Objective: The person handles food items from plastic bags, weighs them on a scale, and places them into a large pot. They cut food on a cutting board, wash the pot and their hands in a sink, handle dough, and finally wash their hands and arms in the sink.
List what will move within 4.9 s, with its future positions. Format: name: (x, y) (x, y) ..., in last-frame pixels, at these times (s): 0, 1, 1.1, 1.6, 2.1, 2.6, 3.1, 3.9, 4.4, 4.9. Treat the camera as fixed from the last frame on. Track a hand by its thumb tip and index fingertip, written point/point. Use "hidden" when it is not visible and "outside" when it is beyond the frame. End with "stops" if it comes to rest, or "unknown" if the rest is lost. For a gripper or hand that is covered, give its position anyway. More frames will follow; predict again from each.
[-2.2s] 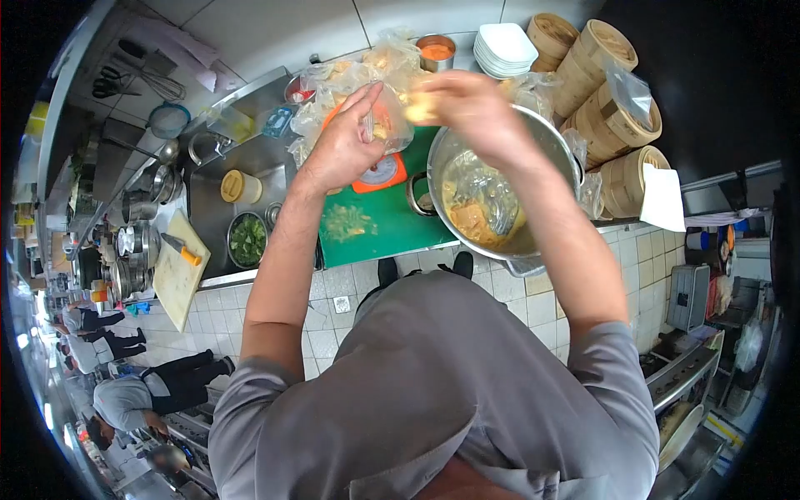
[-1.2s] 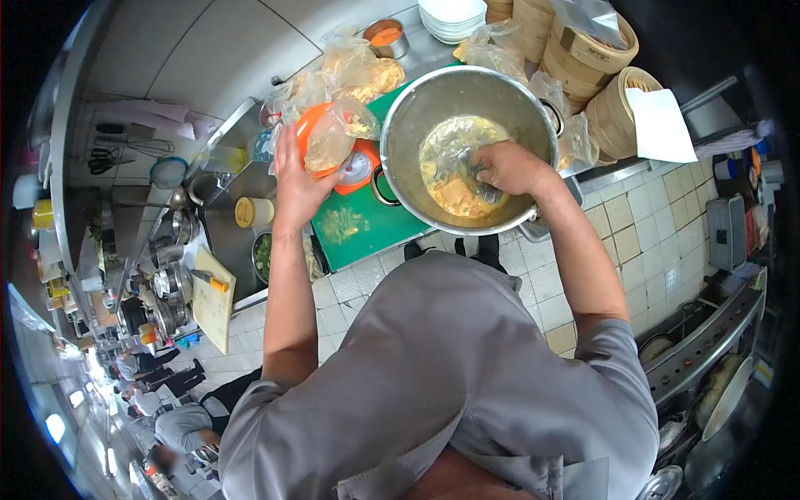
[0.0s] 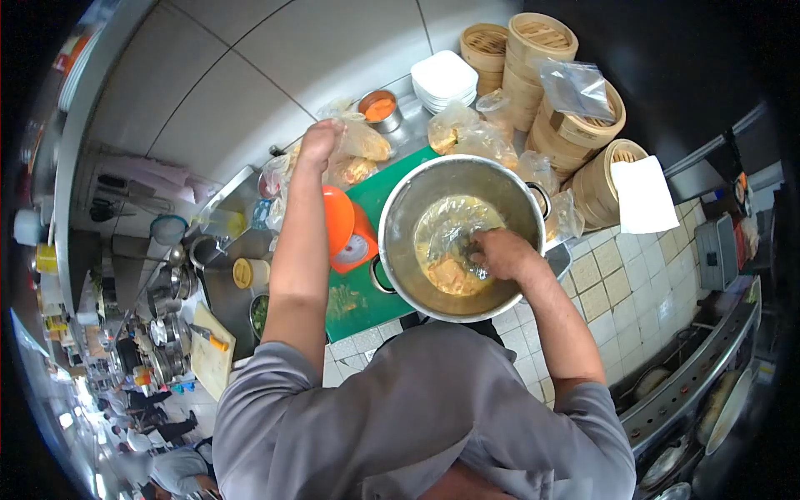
clear plastic bag of marinated meat: (360, 140) (314, 246) (313, 244) (313, 244) (307, 236) (406, 144) (426, 136) stops
clear plastic bag of marinated meat: (355, 170) (355, 170) (355, 170) (355, 170) (355, 170) (355, 170) (335, 159) (303, 238) (302, 247) (347, 157)
large piece of marinated meat: hidden (443, 267) (444, 258) (455, 234) (465, 233) (472, 225) (473, 225) (471, 233) stops
left hand: (339, 129)/(342, 127) (273, 297)/(284, 279) (281, 303)/(293, 293) (416, 298)/(423, 285) (286, 242)/(287, 236) (386, 142)/(383, 133) (312, 139)/(312, 138) (252, 254)/(263, 233) (260, 273)/(277, 253) (313, 150)/(322, 148)
right hand: (478, 259)/(480, 247) (456, 273)/(449, 264) (453, 267)/(448, 257) (467, 246)/(455, 230) (475, 243)/(467, 226) (480, 232)/(477, 221) (485, 233)/(479, 221) stops

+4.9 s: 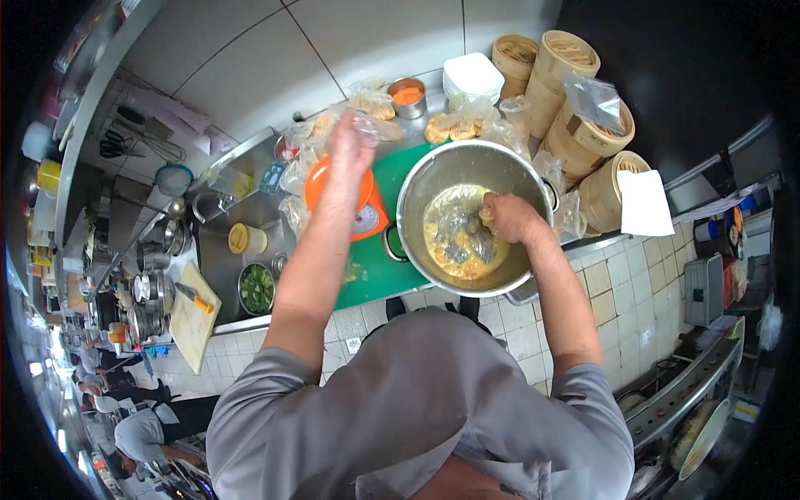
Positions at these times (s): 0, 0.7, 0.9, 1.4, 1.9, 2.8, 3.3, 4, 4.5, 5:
clear plastic bag of marinated meat: (375, 129) (418, 143) stops
clear plastic bag of marinated meat: hidden hidden (330, 137) (331, 164) (335, 183) stops
long black-handled knife: hidden hidden hidden hidden hidden (308, 279) (298, 278) (318, 319) (338, 306) (337, 294)
large piece of marinated meat: (486, 215) (490, 210) (489, 211) (486, 214) (486, 215) (458, 221) (321, 293) (334, 291) stops
left hand: (347, 114)/(356, 114) (376, 96)/(373, 96) (338, 90)/(342, 85) (294, 173)/(303, 151) (303, 204)/(305, 188) (315, 297)/(304, 288) (308, 299)/(306, 298) (334, 343)/(335, 344) (349, 348)/(346, 351) (350, 332)/(344, 336)
right hand: (496, 222)/(493, 211) (499, 219)/(497, 210) (500, 218)/(497, 209) (493, 218)/(491, 209) (498, 220)/(493, 211) (465, 227)/(471, 218) (336, 287)/(331, 282) (352, 289)/(345, 282) stops

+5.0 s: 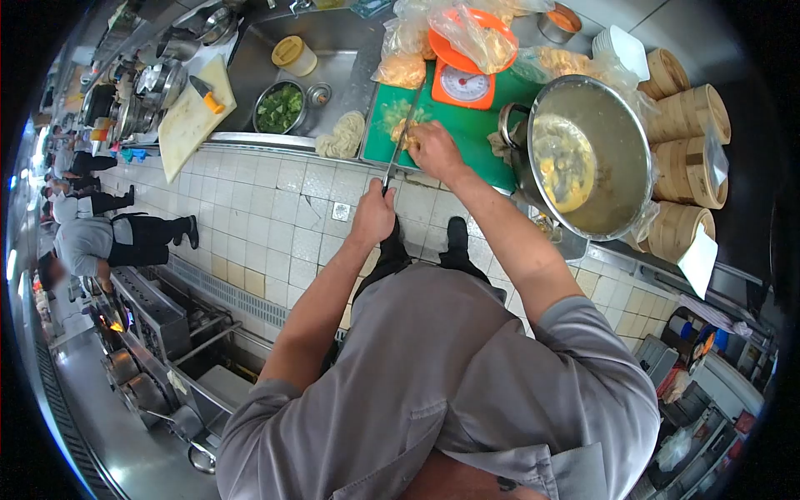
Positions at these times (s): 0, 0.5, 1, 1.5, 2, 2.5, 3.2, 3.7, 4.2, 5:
clear plastic bag of marinated meat: (480, 41) (480, 41) (480, 41) (480, 41) (480, 41) (480, 41) (480, 41) (461, 36) (474, 40) (551, 13)
long black-handled knife: (400, 142) (396, 153) (394, 151) (388, 147) (382, 156) (331, 140) hidden hidden hidden hidden
large piece of marinated meat: (405, 135) (405, 133) (404, 132) (432, 130) (417, 141) (443, 131) stops
small piece of marinated meat: hidden hidden hidden (417, 126) (407, 126) (398, 126) (486, 38) (463, 29) hidden hidden
left hand: (391, 192)/(380, 193) (381, 203)/(370, 204) (379, 198)/(368, 198) (367, 201)/(357, 208) (362, 192)/(371, 204) (337, 173)/(336, 181) (395, 72)/(393, 60) (437, 33)/(447, 7) (440, 47)/outside outside
right hand: (414, 144)/(414, 138) (414, 139)/(415, 137) (411, 142)/(413, 140) (436, 128)/(434, 126) (416, 133)/(414, 114) (407, 123)/(406, 111) (481, 40)/(487, 33) (478, 28)/(469, 13) (598, 80)/(589, 58) (630, 197)/(630, 186)

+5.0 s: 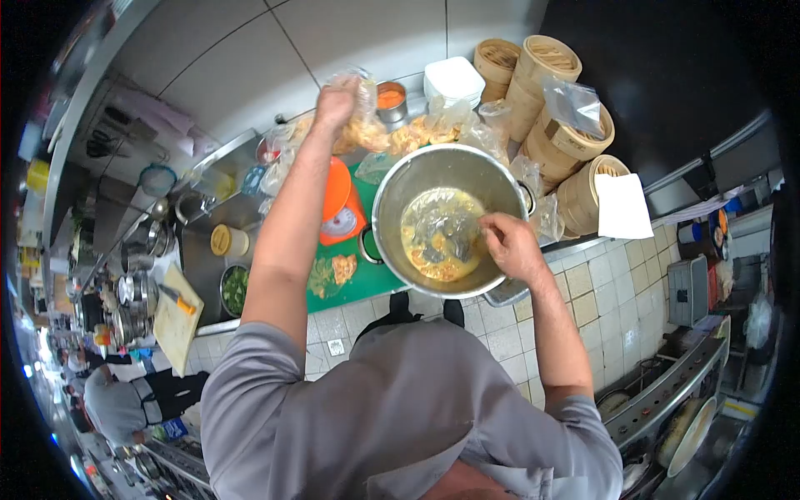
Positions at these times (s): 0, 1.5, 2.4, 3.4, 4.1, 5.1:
clear plastic bag of marinated meat: (360, 115) (400, 129) stops
long black-handled knife: hidden hidden (282, 284) (297, 327) (337, 313) (339, 317)
left hand: (356, 80)/(359, 81) (288, 165)/(295, 154) (293, 304)/(281, 298) (309, 342)/(313, 347) (356, 340)/(356, 347) (355, 353)/(354, 360)
right hand: (490, 233)/(485, 224) (488, 235)/(486, 231) (341, 280)/(329, 273) (327, 290)/(326, 281) (334, 287)/(331, 282) (340, 279)/(340, 275)

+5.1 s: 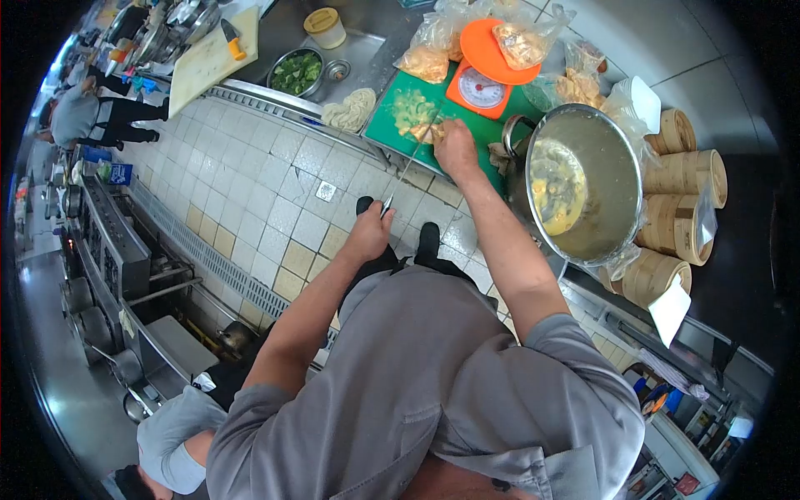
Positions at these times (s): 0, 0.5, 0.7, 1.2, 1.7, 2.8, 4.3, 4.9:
clear plastic bag of marinated meat: (524, 41) (524, 41) (524, 41) (524, 41) (524, 41) (524, 41) (545, 38) (546, 26)
long black-handled knife: (408, 165) (411, 155) (402, 160) (403, 173) (402, 180) (366, 95) (373, 102) (373, 102)
small piece of marinated meat: hidden hidden hidden hidden (438, 137) (428, 115) (634, 138) hidden
left hand: (393, 210)/(382, 216) (394, 202)/(383, 207) (385, 209)/(374, 216) (388, 222)/(379, 228) (394, 220)/(383, 225) (375, 85)/(369, 78) (542, 20)/(549, 5) (540, 12)/outside
right hand: (439, 135)/(443, 132) (440, 139)/(440, 134) (432, 144)/(430, 137) (429, 145)/(429, 138) (438, 141)/(440, 138) (422, 120)/(423, 115) (637, 144)/(634, 130) (631, 24)/(635, 24)

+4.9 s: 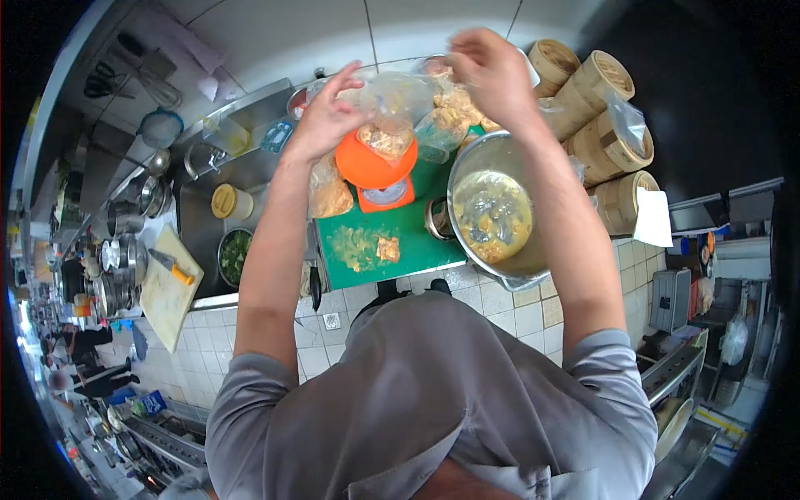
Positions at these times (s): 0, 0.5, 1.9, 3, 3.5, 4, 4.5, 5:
clear plastic bag of marinated meat: (390, 122) (420, 63) (437, 107) (437, 107) (437, 107) (437, 107) (437, 107) hidden
clear plastic bag of marinated meat: hidden (392, 93) (368, 153) (374, 154) (378, 152) (378, 152) (383, 150) (417, 121)
left hand: (375, 117)/(361, 75) (418, 36)/(420, 34) (333, 154)/(344, 146) (346, 179)/(331, 156) (342, 173)/(334, 160) (337, 181)/(348, 168) (366, 165)/(377, 137) (396, 151)/(394, 123)
right hand: (452, 56)/(454, 48) (560, 199)/(558, 197) (526, 221)/(522, 203) (508, 240)/(495, 233) (483, 237)/(472, 229) (493, 256)/(481, 255) (484, 260)/(483, 258) (483, 255)/(476, 253)

